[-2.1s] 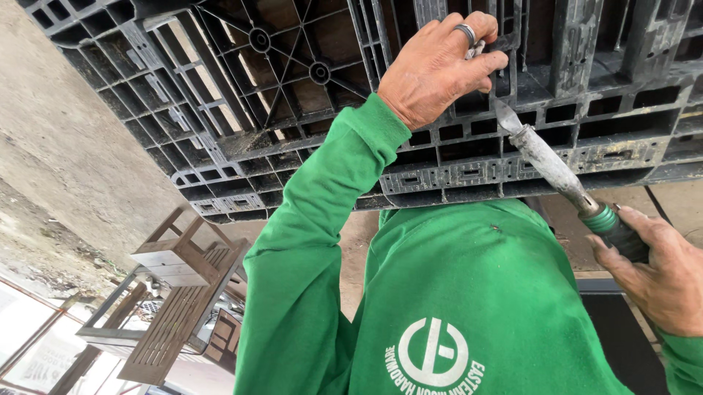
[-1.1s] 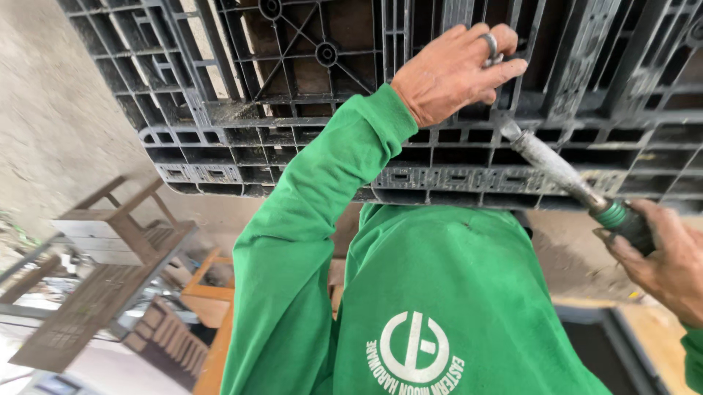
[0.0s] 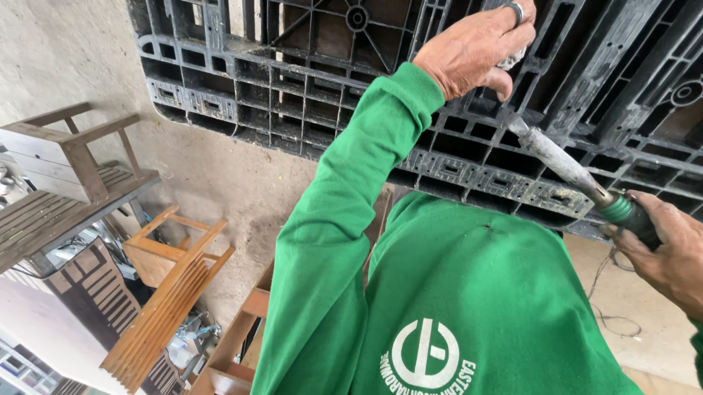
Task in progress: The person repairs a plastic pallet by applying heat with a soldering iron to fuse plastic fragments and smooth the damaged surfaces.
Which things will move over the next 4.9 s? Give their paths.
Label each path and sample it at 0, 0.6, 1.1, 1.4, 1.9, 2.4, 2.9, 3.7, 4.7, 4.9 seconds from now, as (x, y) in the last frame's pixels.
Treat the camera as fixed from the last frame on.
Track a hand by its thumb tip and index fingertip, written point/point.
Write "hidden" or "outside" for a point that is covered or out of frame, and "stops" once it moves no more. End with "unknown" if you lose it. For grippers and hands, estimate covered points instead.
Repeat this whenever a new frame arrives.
soldering iron with green and black handle: (601, 196) (593, 206) (596, 200) (603, 200) (607, 198) (614, 195) (626, 196) (632, 203) (569, 231) (564, 226)
small crumpled grey rag: (512, 58) (510, 57) (508, 55) (508, 56) (509, 58) (509, 59) (506, 59) (503, 74) (472, 61) (470, 60)
left hand: (500, 97)/(523, 42) (502, 94)/(528, 31) (502, 93)/(518, 35) (502, 94)/(521, 32) (502, 95)/(520, 35) (502, 96)/(520, 33) (501, 95)/(519, 31) (499, 88)/(515, 57) (478, 68)/(476, 44) (479, 74)/(474, 41)
right hand: (607, 228)/(629, 193) (597, 234)/(621, 207) (598, 234)/(620, 202) (608, 232)/(627, 198) (617, 231)/(634, 199) (619, 225)/(633, 197) (630, 226)/(640, 209) (629, 238)/(649, 215) (585, 262)/(579, 263) (587, 256)/(575, 261)

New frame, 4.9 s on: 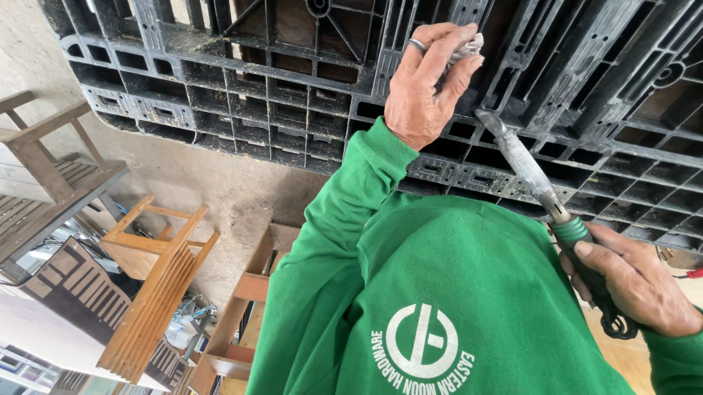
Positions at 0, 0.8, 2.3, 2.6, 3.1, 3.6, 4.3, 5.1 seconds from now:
soldering iron with green and black handle: (560, 215) (558, 203) (564, 208) (565, 204) (596, 194) (541, 116) (417, 155) (379, 151)
small crumpled grey rag: (469, 48) (414, 125) outside outside outside outside outside outside
left hand: (478, 64)/(474, 28) (418, 131)/(414, 106) outside outside (504, 3)/outside (583, 184)/(559, 136) (439, 211)/(408, 177) (358, 187)/(362, 205)
right hand: (583, 246)/(570, 250) (582, 239)/(560, 228) (586, 239)/(567, 222) (589, 238)/(565, 221) (594, 236)/(600, 196) (521, 172)/(568, 127) (577, 130)/(593, 105) (613, 100)/(580, 119)

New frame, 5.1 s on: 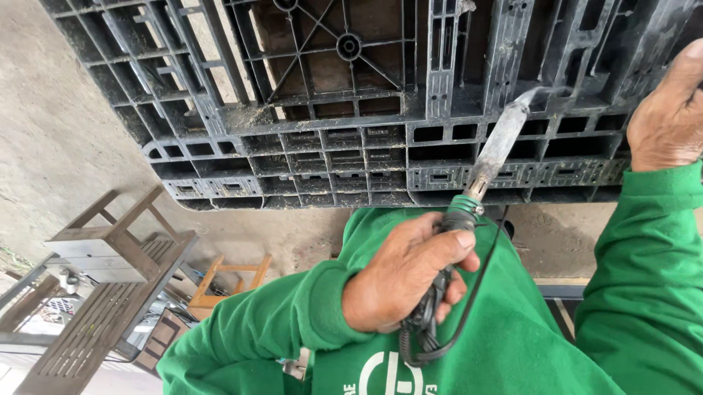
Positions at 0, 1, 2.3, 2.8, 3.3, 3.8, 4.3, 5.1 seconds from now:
soldering iron with green and black handle: (473, 194) (499, 174) (498, 171) (497, 173) (496, 174) (498, 179) stops
left hand: (467, 236)/(470, 247) (492, 205)/(499, 225) (494, 198)/(502, 224) (489, 199)/(500, 223) (486, 198)/(499, 220) (487, 200)/(498, 223) (487, 203)/(498, 224) (478, 206)/(493, 224)
right hand: (696, 53)/(657, 82) (701, 44)/(684, 36) (677, 63)/(678, 45) (689, 56)/(674, 46) (695, 32)/(697, 10) (692, 36)/(695, 15) (682, 58)/(685, 34) (698, 56)/(695, 29)

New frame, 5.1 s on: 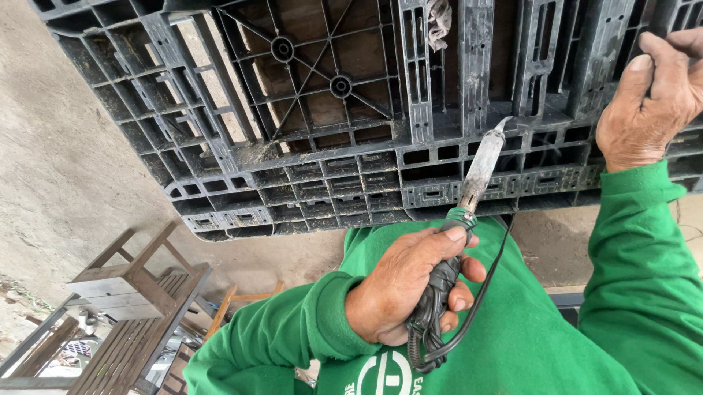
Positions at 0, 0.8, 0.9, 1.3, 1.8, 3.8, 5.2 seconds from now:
soldering iron with green and black handle: (467, 204) (468, 204) (468, 204) (472, 204) (472, 202) (466, 215) (423, 228)
left hand: (455, 230)/(472, 244) (458, 228)/(478, 245) (459, 227)/(479, 246) (462, 225)/(482, 246) (463, 222)/(482, 248) (458, 239)/(477, 254) (443, 290)/(414, 255)
right hand: (649, 74)/(642, 51) (645, 68)/(642, 45) (646, 64)/(643, 39) (650, 64)/(647, 37) (647, 70)/(644, 44) (647, 65)/(645, 37) (603, 74)/(606, 52)

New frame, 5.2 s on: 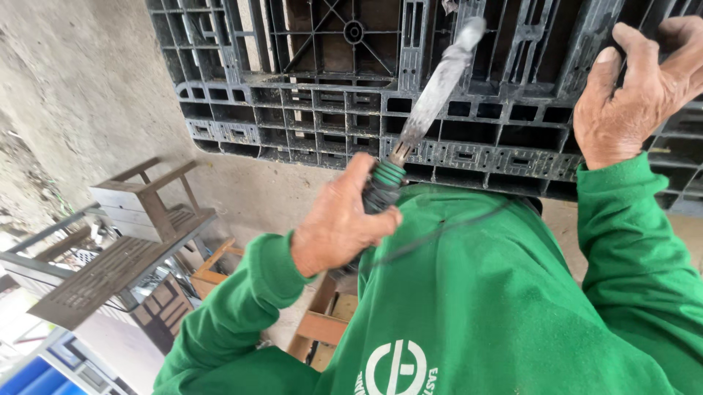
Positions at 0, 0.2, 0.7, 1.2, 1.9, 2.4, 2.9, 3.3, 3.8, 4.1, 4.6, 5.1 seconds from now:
soldering iron with green and black handle: (398, 157) (382, 151) (405, 114) (413, 98) (423, 95) (431, 94) (437, 93) (438, 89) (440, 90) (442, 95) (444, 91) (444, 89)
left hand: (402, 215)/(387, 185) (370, 198)/(353, 170) (372, 153)/(366, 118) (384, 134)/(361, 126) (398, 135)/(375, 128) (408, 132)/(385, 126) (414, 131)/(389, 126) (415, 125)/(388, 126) (417, 128)/(390, 127) (423, 135)/(393, 132) stops
right hand: (612, 77)/(617, 53) (597, 80)/(599, 59) (632, 71)/(628, 53) (619, 74)/(621, 54) (611, 59)/(609, 38) (617, 58)/(614, 33) (623, 57)/(622, 32) (626, 54)/(624, 31) (627, 51)/(626, 29) (627, 49)/(627, 28) (626, 50)/(622, 28) (624, 51)/(619, 28)

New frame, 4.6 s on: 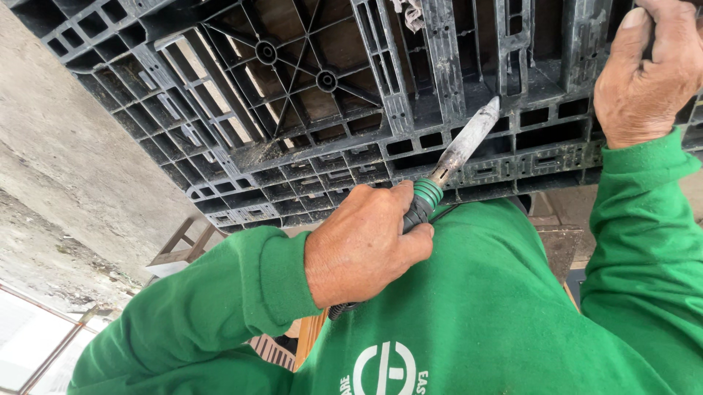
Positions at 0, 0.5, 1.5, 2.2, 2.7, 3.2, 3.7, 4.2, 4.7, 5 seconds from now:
soldering iron with green and black handle: (437, 180) (436, 180) (435, 178) (424, 179) (501, 180) (490, 143) (494, 150) (578, 188) (558, 217) (564, 209)
small crumpled grey rag: (411, 11) (411, 11) (411, 11) (411, 11) (411, 11) (394, 9) (353, 62) (472, 119) (466, 107) (463, 107)
left hand: (426, 233)/(396, 229) (428, 234)/(397, 231) (423, 231)/(391, 231) (405, 230)/(394, 224) (492, 276)/(467, 190) (385, 57)/(389, 15) (360, 54)/(348, 36) (473, 135)/(470, 98) (470, 115)/(464, 92) (469, 115)/(460, 91)
right hand: (644, 39)/(633, 16) (642, 39)/(628, 17) (636, 41)/(623, 18) (649, 42)/(643, 12) (484, 234)/(444, 168) (453, 177)/(469, 155) (476, 182)/(479, 156) (558, 232)/(608, 204) (547, 261)/(580, 225) (553, 253)/(585, 215)

